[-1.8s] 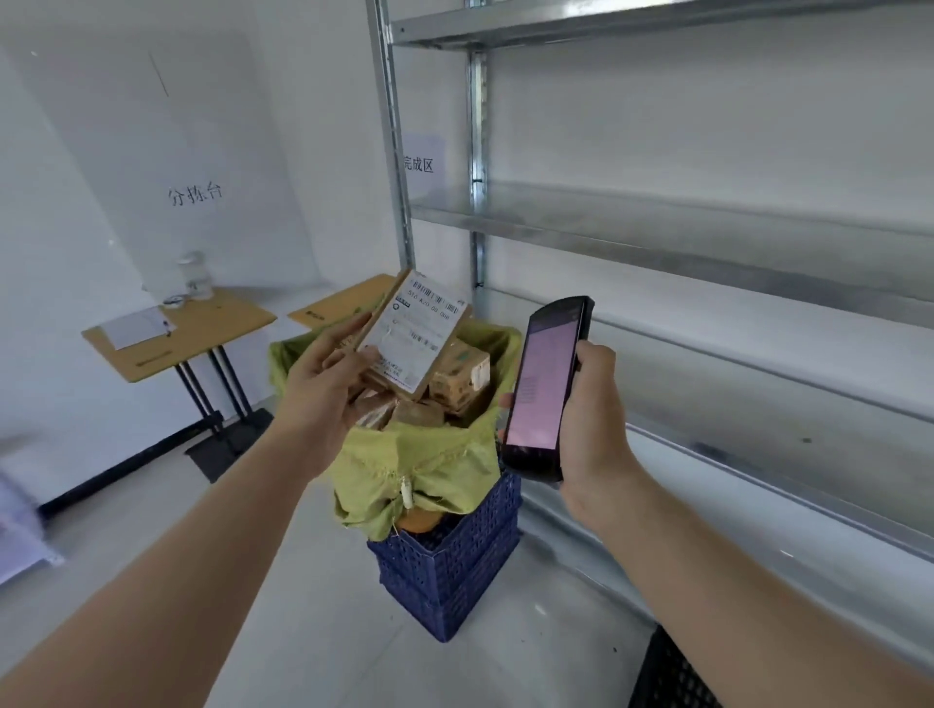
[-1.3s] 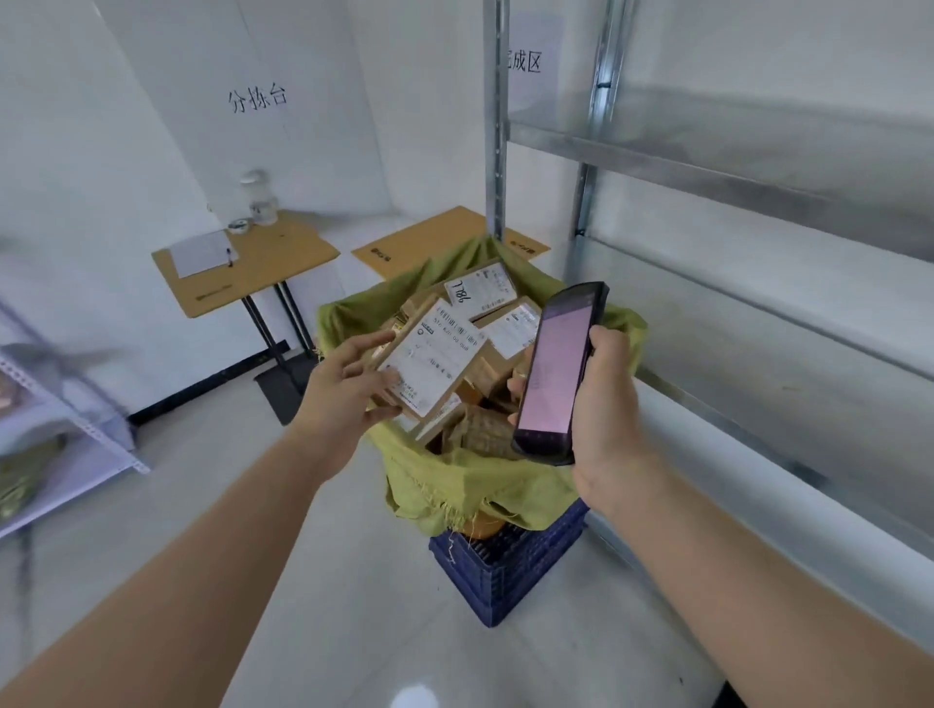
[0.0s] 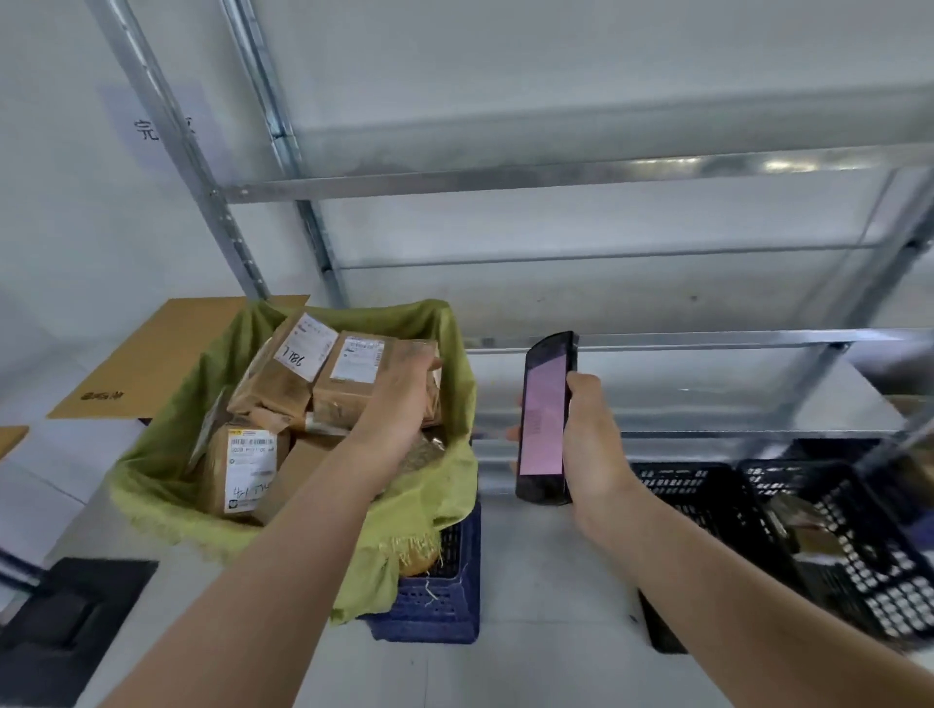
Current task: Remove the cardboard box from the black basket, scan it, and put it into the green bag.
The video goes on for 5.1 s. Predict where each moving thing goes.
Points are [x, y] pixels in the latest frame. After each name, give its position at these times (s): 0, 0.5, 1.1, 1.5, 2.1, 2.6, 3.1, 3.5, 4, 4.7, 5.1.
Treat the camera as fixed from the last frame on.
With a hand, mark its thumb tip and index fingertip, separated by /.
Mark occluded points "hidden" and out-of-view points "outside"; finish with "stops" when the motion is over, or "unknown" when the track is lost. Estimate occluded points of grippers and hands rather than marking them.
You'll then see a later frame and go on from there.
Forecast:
black handheld scanner: [546, 418] outside outside outside outside [914, 530] [903, 545] [914, 546] [930, 517] outside outside
yellow-taped box with bold handwriting on label: [817, 543] [817, 543] [817, 543] [817, 543] [817, 543] [817, 543] [826, 547] [842, 537] [863, 495] outside outside
left hand: [425, 347]/[451, 364] [842, 387]/[845, 404] outside outside [899, 475]/[893, 479] [836, 517]/[843, 515] [819, 560]/[813, 530] [844, 541]/[829, 539] [849, 488]/[856, 480] outside outside
right hand: [566, 386]/[529, 407] outside outside outside outside [922, 522]/[907, 523] [909, 538]/[896, 543] [922, 540]/[907, 543] outside/[922, 512] outside outside

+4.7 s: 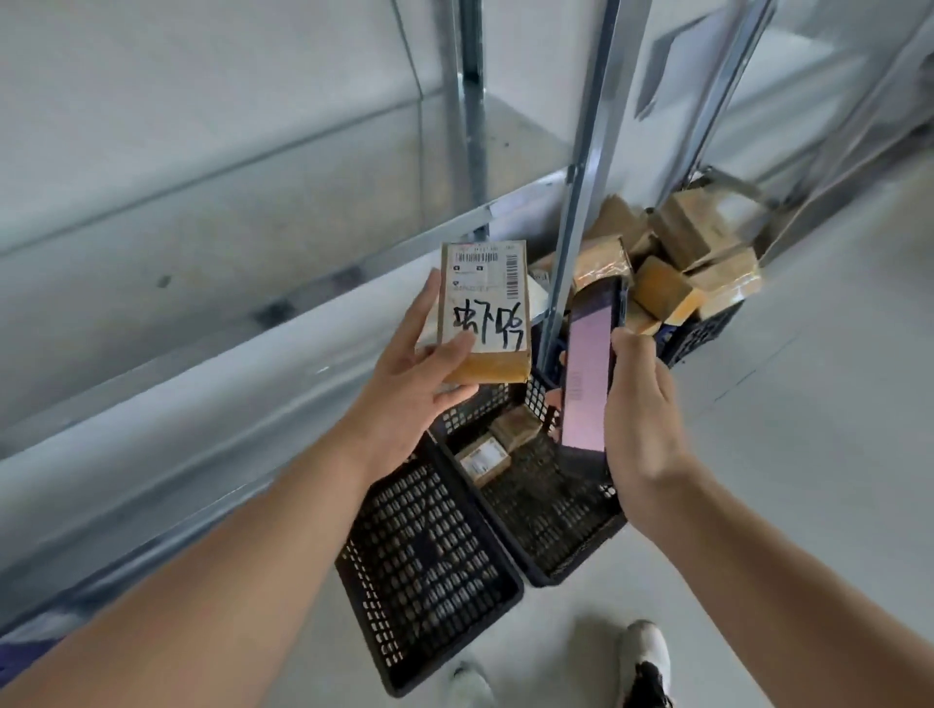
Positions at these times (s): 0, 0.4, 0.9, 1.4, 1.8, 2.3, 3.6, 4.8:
black handheld scanner: [590, 380] outside hidden hidden hidden hidden hidden hidden
yellow-taped box with bold handwriting on label: [485, 311] outside hidden hidden hidden hidden hidden hidden
left hand: [470, 341]/[441, 277] [617, 126]/outside unknown
right hand: [614, 343]/[564, 351] outside/[887, 181] unknown

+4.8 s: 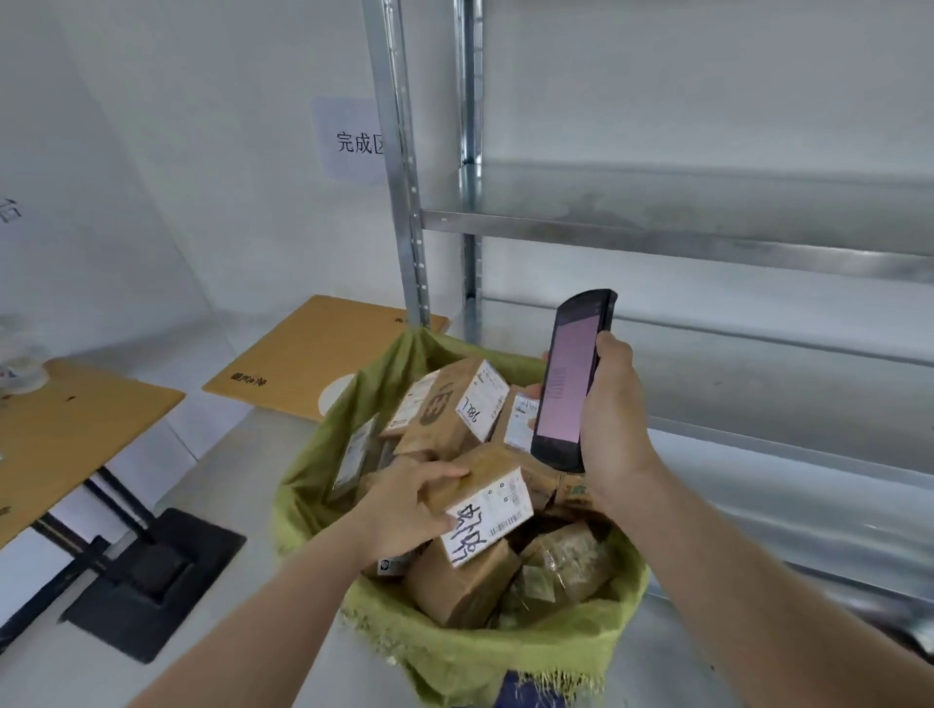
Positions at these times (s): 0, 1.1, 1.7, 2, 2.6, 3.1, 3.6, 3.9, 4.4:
black handheld scanner: [571, 381] outside outside outside outside outside outside outside outside
yellow-taped box with bold handwriting on label: [479, 501] [532, 695] hidden hidden hidden hidden hidden hidden hidden
left hand: [462, 525]/[474, 468] outside outside outside outside outside outside outside outside
right hand: [599, 330]/[549, 353] outside unknown

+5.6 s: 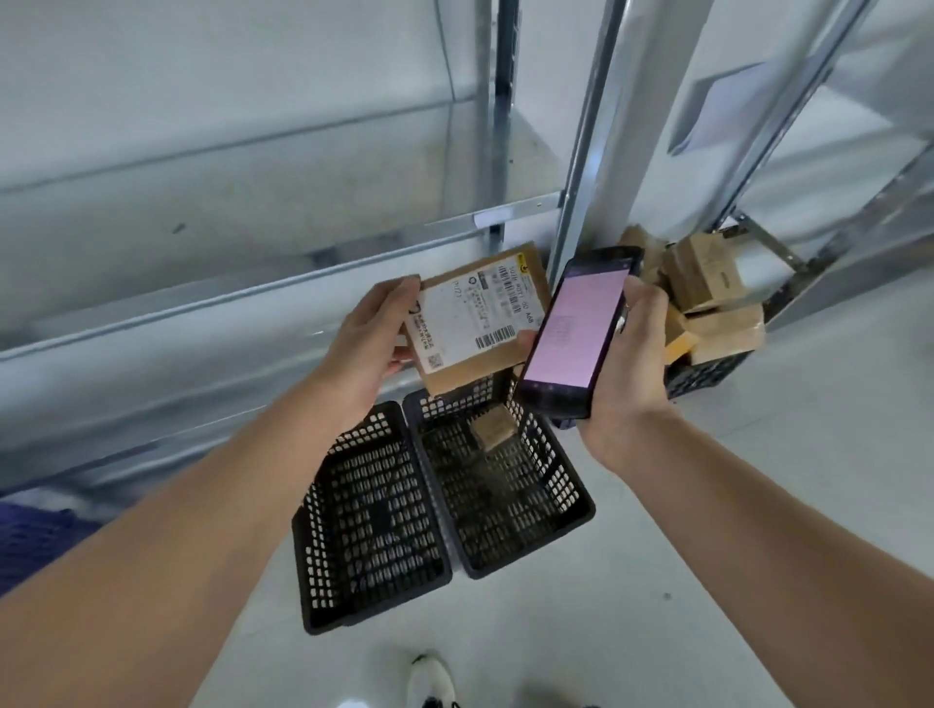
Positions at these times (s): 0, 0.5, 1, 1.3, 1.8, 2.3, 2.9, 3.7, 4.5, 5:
black handheld scanner: [578, 331] outside hidden hidden hidden hidden hidden hidden hidden outside
cardboard box with red stamp and yellow-cornered label: [477, 317] [784, 50] hidden hidden hidden hidden hidden hidden outside outside
left hand: [409, 279]/[431, 291] [677, 46]/outside unknown

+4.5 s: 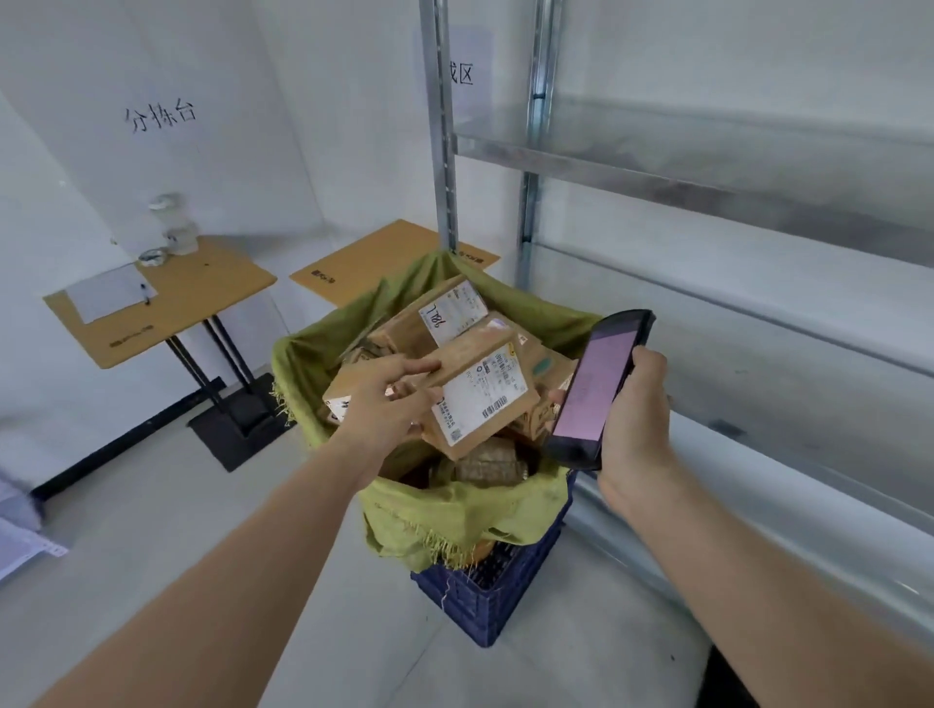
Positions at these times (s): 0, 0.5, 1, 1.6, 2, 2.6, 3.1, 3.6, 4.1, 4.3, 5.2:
black handheld scanner: [598, 388] [616, 405] [633, 414] [675, 454] [680, 466] [658, 468] [652, 469] [732, 678] outside hidden outside
cardboard box with red stamp and yellow-cornered label: [476, 387] [491, 419] [499, 424] [523, 457] [524, 460] [512, 439] [505, 433] [505, 433] [505, 433] [505, 433] hidden
left hand: [438, 392]/[439, 366] [465, 407]/[487, 384] [487, 432]/[496, 393] [512, 458]/[521, 424] [525, 470]/[513, 420] [509, 476]/[512, 417] [539, 380]/[536, 366] [632, 492]/[630, 477] outside outside outside
right hand: [627, 352]/[584, 362] [646, 377]/[602, 378] [662, 384]/[616, 388] [704, 425]/[660, 427] [714, 438]/[665, 444] [687, 440]/[644, 444] [680, 437]/[637, 447] [809, 665]/[724, 630] unknown

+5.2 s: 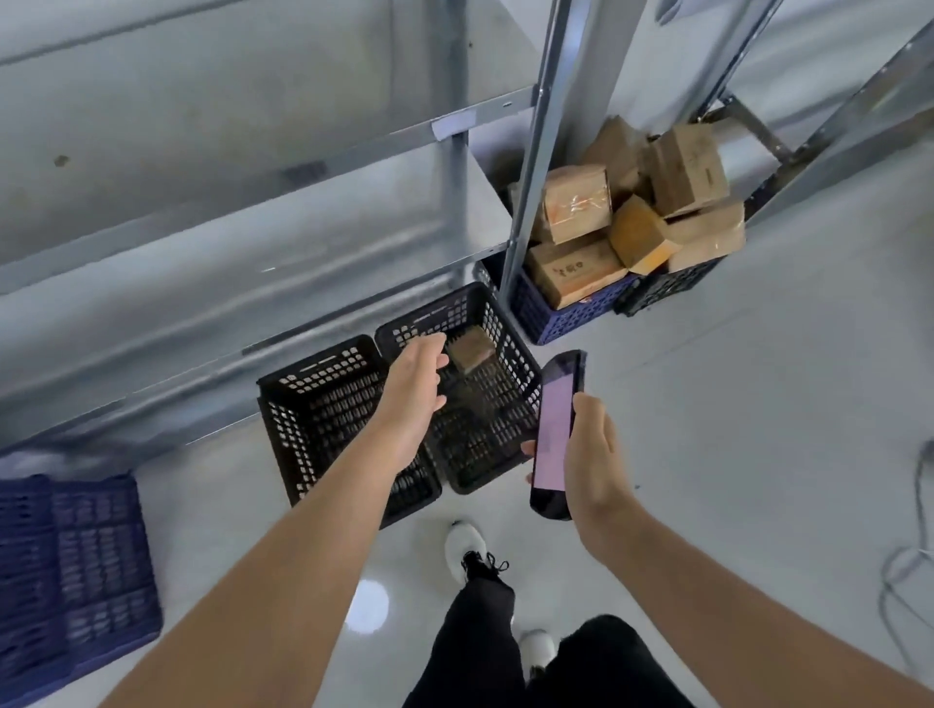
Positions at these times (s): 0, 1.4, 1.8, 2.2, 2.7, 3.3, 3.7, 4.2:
black handheld scanner: [556, 434] [505, 332] [507, 335] [508, 349] [490, 357] [505, 340] [702, 298] hidden
small cardboard box marked 5288: [470, 347] [474, 344] [474, 348] [468, 355] [454, 341] [446, 304] [538, 262] hidden
left hand: [440, 338]/[451, 336] [474, 360]/[461, 343] [482, 365]/[465, 340] [456, 354]/[462, 353] [428, 349]/[434, 334] [407, 331]/[403, 274] [521, 318]/[502, 168] unknown
right hand: [575, 407]/[549, 422] [507, 320]/[497, 331] [508, 323]/[499, 334] [511, 334]/[498, 344] [498, 338]/[475, 344] [526, 303]/[478, 310] [770, 233]/[649, 255] unknown

